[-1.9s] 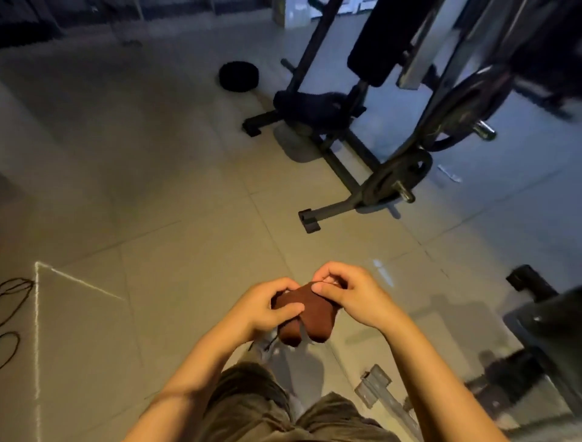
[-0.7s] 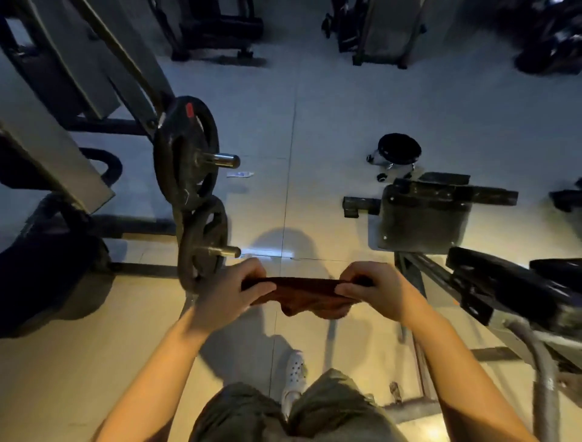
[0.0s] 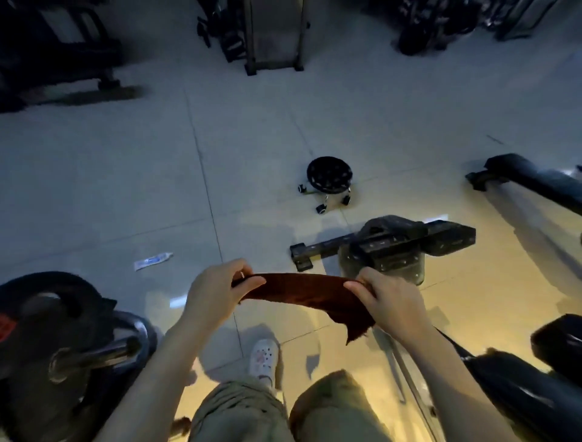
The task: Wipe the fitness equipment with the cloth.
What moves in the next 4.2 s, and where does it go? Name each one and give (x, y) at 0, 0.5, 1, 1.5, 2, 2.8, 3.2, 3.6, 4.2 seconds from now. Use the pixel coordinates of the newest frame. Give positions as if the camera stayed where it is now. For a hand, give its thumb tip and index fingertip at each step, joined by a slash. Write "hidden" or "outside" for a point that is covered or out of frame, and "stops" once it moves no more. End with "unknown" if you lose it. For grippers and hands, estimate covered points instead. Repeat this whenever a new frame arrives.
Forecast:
dark red cloth: (309, 293) (294, 167) (326, 89) (344, 57) (367, 56) (429, 85) (424, 107) (437, 121) (384, 187)
left hand: (263, 276)/(253, 282) (257, 154)/(254, 150) (295, 80)/(299, 72) (334, 57)/(334, 54) (363, 46)/(365, 62) (432, 85)/(441, 90) (430, 119)/(434, 125) (443, 123)/(446, 121) (388, 184)/(394, 183)
right hand: (344, 279)/(354, 286) (319, 151)/(324, 160) (351, 87)/(352, 89) (352, 59)/(351, 61) (362, 58)/(370, 61) (432, 80)/(435, 80) (435, 104)/(439, 98) (432, 120)/(435, 125) (373, 199)/(378, 190)

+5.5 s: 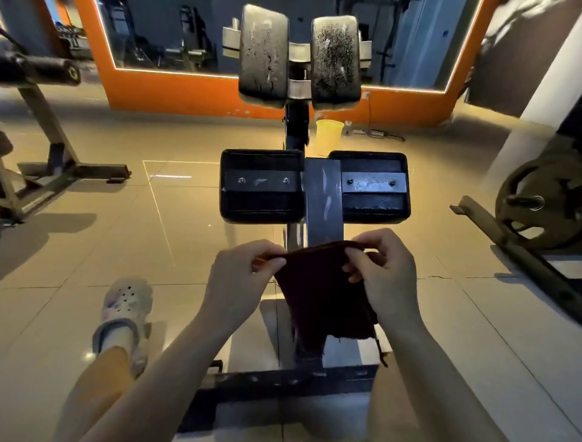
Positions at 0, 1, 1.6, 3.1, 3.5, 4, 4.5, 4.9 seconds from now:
dark red cloth: (323, 292) (268, 251) (304, 209) (314, 191) (310, 185) (316, 217) (321, 184) (328, 217)
left hand: (281, 257)/(291, 252) (258, 218)/(256, 214) (293, 183)/(294, 180) (259, 193)/(261, 178) (259, 195)/(261, 180) (262, 203)/(265, 181) stops
right hand: (349, 249)/(353, 244) (302, 241)/(299, 235) (333, 196)/(333, 191) (303, 199)/(327, 186) (299, 191)/(321, 177) (305, 222)/(333, 212) (302, 178)/(331, 168) (322, 215)/(351, 211)

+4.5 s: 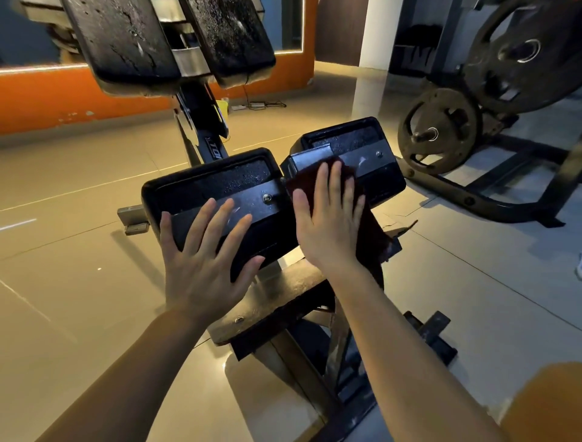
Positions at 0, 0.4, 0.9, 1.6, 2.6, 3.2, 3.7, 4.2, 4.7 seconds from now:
dark red cloth: (326, 187) (348, 227) (360, 252) (355, 248) (350, 233) (372, 267) (360, 255) (379, 280) (370, 337)
left hand: (257, 249)/(240, 212) (255, 246)/(237, 213) (258, 256)/(243, 222) (256, 260)/(253, 231) (249, 267)/(254, 238) (253, 262)/(257, 225) (246, 268)/(252, 256) (245, 269)/(249, 257) (245, 272)/(253, 254)
right hand: (298, 188)/(327, 160) (345, 229)/(369, 208) (358, 249)/(385, 230) (355, 251)/(377, 226) (341, 227)/(369, 210) (369, 259)/(395, 249) (348, 261)/(372, 239) (360, 253)/(390, 241) (369, 329)/(389, 320)

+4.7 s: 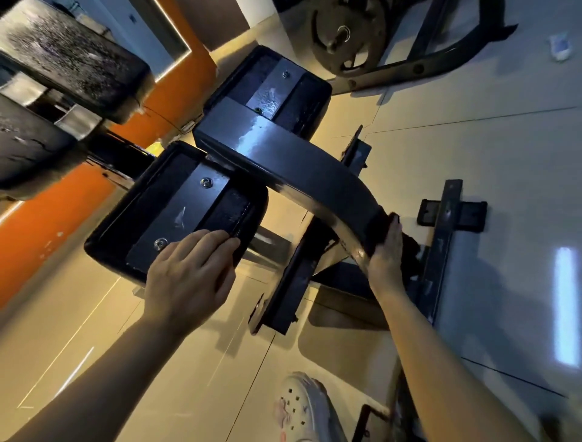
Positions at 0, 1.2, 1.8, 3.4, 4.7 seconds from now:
dark red cloth: (389, 239) (390, 249) (337, 178) (394, 256) (398, 259)
left hand: (228, 257)/(229, 238) (228, 256)/(229, 238) (225, 254)/(228, 240) (245, 256)/(237, 228) (245, 257)/(237, 234)
right hand: (383, 233)/(396, 213) (359, 232)/(376, 211) (347, 184)/(354, 155) (382, 258)/(394, 250) (393, 250)/(398, 252)

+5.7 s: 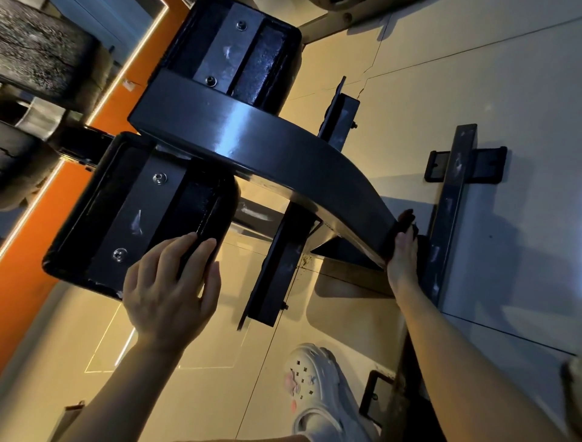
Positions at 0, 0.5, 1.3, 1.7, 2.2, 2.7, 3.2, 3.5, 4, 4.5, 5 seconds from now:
dark red cloth: (402, 235) (371, 186) (298, 156) (155, 92) (243, 152) (161, 106) (153, 124) (127, 126) (142, 114) (193, 115) (161, 108)
left hand: (212, 255)/(203, 235) (211, 255)/(201, 236) (219, 263)/(215, 244) (218, 266)/(220, 252) (116, 295)/(141, 270) (34, 238)/(70, 221) (37, 245)/(78, 227) (22, 252)/(68, 237) (29, 256)/(75, 236) (35, 258)/(77, 239) (55, 261)/(93, 240)
right hand: (398, 229)/(411, 222) (339, 175)/(361, 150) (281, 169)/(301, 123) (142, 110)/(152, 64) (234, 167)/(240, 123) (131, 88)/(154, 82) (135, 120)/(158, 119) (119, 125)/(131, 118) (108, 86)/(128, 75) (170, 105)/(196, 85) (134, 91)/(155, 62)

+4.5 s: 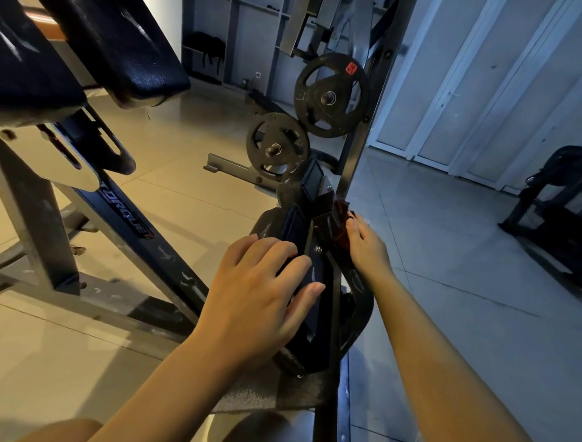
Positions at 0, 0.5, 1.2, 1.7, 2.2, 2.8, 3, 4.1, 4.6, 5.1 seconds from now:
dark red cloth: (342, 226) (326, 209) (346, 240) (354, 260) (331, 220) (360, 273) (354, 262) (363, 290) (357, 265) (339, 240)
left hand: (313, 278)/(298, 272) (316, 287)/(299, 278) (347, 351)/(326, 328) (331, 340)/(310, 320) (328, 338)/(306, 281) (326, 335)/(302, 282) (326, 339)/(306, 285) (343, 325)/(342, 272) (335, 329)/(308, 289) (324, 323)/(312, 284)
right hand: (350, 218)/(346, 212) (340, 200)/(338, 189) (342, 239)/(353, 216) (349, 274)/(363, 248) (323, 219)/(337, 201) (355, 280)/(370, 252) (347, 266)/(363, 239) (357, 301)/(375, 274) (351, 275)/(363, 242) (334, 253)/(347, 217)

